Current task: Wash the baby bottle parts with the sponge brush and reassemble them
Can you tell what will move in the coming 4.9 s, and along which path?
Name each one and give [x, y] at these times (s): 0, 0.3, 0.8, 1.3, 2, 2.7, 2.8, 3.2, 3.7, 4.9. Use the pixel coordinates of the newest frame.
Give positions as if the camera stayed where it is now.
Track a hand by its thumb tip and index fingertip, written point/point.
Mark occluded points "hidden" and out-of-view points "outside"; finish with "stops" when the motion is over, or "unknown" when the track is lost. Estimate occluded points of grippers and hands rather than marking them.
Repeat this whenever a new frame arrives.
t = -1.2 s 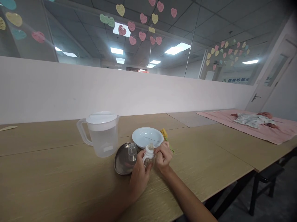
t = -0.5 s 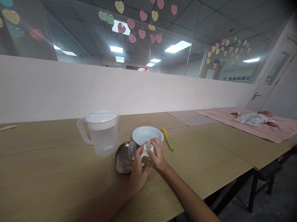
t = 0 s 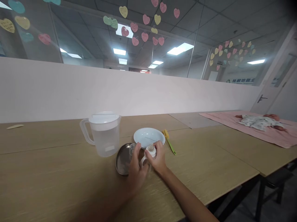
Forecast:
clear plastic bottle cap: [132, 150] [133, 151] [139, 136] [151, 146] [151, 147] [150, 147] [151, 147] [150, 147] [152, 148] [152, 148]
left hand: [146, 160]/[139, 143] [134, 150]/[136, 143] [140, 138]/[139, 131] [152, 149]/[156, 142] [149, 158]/[152, 143] [149, 157]/[152, 142] [149, 157]/[152, 142] [151, 154]/[147, 137] [153, 164]/[147, 148] [151, 167]/[146, 149]
right hand: [147, 150]/[152, 149] [146, 150]/[150, 149] [145, 151]/[152, 142] stops

